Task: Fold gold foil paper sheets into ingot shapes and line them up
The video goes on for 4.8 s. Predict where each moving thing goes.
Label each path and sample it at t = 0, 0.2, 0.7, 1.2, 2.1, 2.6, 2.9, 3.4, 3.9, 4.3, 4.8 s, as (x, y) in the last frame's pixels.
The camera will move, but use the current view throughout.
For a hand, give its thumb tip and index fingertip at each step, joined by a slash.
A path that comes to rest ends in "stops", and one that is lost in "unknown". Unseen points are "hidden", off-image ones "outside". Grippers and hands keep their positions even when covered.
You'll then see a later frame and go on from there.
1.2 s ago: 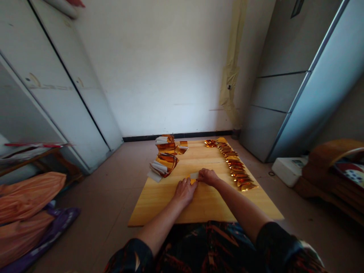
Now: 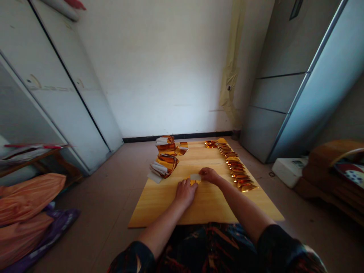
left hand: (194, 188)/(196, 186) (194, 185)/(193, 185) (188, 185)/(191, 184) (188, 185)/(190, 185) (191, 188)/(190, 186) (190, 188)/(191, 185) (191, 187)/(190, 185) (191, 187)/(190, 186) (192, 187)/(190, 184) (192, 186)/(192, 179) (189, 185)/(193, 181)
right hand: (204, 177)/(199, 176) (202, 178)/(197, 180) (197, 191)/(195, 189) (197, 186)/(195, 187) (195, 185)/(192, 185) (191, 184)/(190, 184) (192, 184)/(190, 183) (196, 182)/(194, 178) (196, 180)/(194, 180) (194, 184)/(194, 185) (198, 185)/(200, 185)

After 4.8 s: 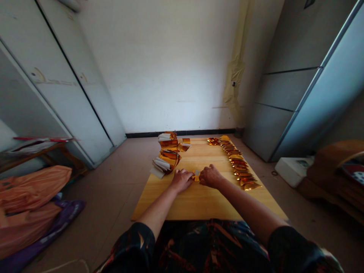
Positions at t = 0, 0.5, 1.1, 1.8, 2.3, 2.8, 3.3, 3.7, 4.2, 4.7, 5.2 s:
left hand: (191, 181)/(195, 177) (193, 178)/(197, 173) (191, 178)/(195, 172) (189, 174)/(192, 167) (189, 174)/(193, 166) (188, 174)/(193, 166) (191, 175)/(196, 174) (194, 175)/(195, 176) (195, 174)/(195, 176) stops
right hand: (201, 182)/(202, 181) (198, 184)/(200, 180) (201, 177)/(201, 179) (202, 173)/(203, 173) (202, 172)/(203, 173) (203, 171)/(203, 172) (203, 170)/(203, 172) (202, 172)/(203, 172) (205, 172)/(203, 170) (204, 171)/(203, 171) (204, 172)/(201, 169)

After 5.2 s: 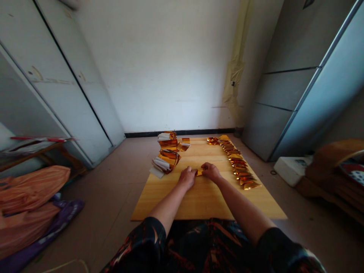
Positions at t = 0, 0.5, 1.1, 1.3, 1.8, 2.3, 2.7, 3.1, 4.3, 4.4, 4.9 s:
left hand: (195, 173)/(197, 173) (196, 176)/(197, 173) (197, 175)/(197, 173) (196, 175)/(197, 173) (195, 175)/(198, 172) (196, 175)/(198, 173) (197, 175)/(197, 174) (193, 176)/(196, 176) (192, 179)/(192, 181) stops
right hand: (203, 172)/(201, 168) (202, 173)/(200, 168) (202, 173)/(200, 166) (203, 173)/(200, 166) (205, 173)/(201, 165) (205, 172)/(201, 166) (201, 173)/(197, 173) (200, 174)/(197, 174) (206, 171)/(203, 169) (201, 170)/(198, 169) (197, 176)/(195, 175)

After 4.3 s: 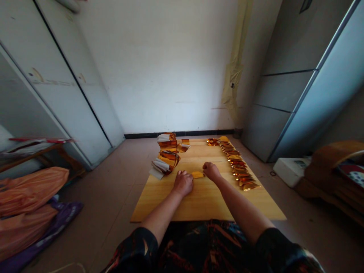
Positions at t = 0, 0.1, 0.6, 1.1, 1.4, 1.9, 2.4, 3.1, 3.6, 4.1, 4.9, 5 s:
gold foil paper sheet: (197, 174) (195, 173) (193, 175) (197, 174) (190, 176) (189, 175) (191, 176) (193, 175) (193, 175) (195, 175) (193, 175) (192, 174)
left hand: (191, 180)/(192, 181) (191, 180)/(192, 181) (190, 181)/(193, 180) (190, 181)/(193, 181) (189, 181)/(193, 179) (188, 182)/(189, 181) (188, 182)/(188, 182) (188, 181)/(188, 182) (191, 177)/(190, 176) (192, 178)/(193, 175) (190, 173)/(190, 171) (190, 173)/(189, 169)
right hand: (205, 171)/(202, 170) (201, 171)/(198, 170) (197, 177)/(195, 176) (206, 173)/(204, 172) (194, 175)/(191, 174) (191, 177)/(192, 174) (194, 173)/(194, 171) (199, 177)/(197, 173) (199, 176)/(197, 173) (199, 176)/(198, 175) (197, 174)/(197, 177) (196, 174)/(196, 177)

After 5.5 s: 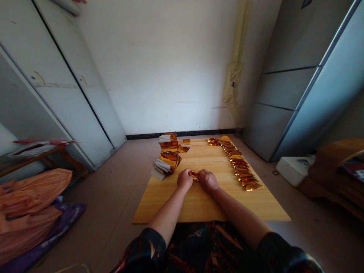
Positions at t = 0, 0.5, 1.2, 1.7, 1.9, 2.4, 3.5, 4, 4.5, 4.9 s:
gold foil paper sheet: (194, 175) (194, 175) (198, 172) (200, 164) (208, 156) (210, 148) (198, 165) (199, 166) (197, 170) (198, 170)
left hand: (190, 177)/(192, 171) (192, 177)/(193, 170) (195, 170)/(194, 166) (199, 164)/(196, 159) (200, 165)/(195, 158) (201, 165)/(199, 160) (198, 164)/(197, 160) (194, 165)/(194, 168) (194, 166)/(193, 170) (196, 169)/(195, 170)
right hand: (199, 175)/(199, 177) (199, 174)/(199, 177) (204, 172)/(203, 169) (208, 163)/(207, 165) (214, 155)/(214, 158) (216, 147)/(216, 149) (205, 169)/(202, 170) (206, 167)/(204, 166) (203, 171)/(201, 170) (204, 172)/(201, 167)

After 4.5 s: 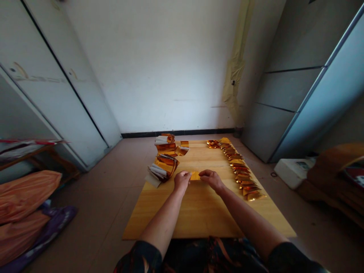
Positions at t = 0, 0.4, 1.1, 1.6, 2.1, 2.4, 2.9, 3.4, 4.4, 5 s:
left hand: (192, 172)/(191, 176) (195, 175)/(193, 176) (194, 178)/(195, 179) (190, 177)/(193, 174) (191, 177)/(192, 178) (192, 179)/(192, 177) (193, 182)/(194, 176) (193, 181)/(193, 174) (195, 182)/(191, 170) (194, 177)/(188, 170)

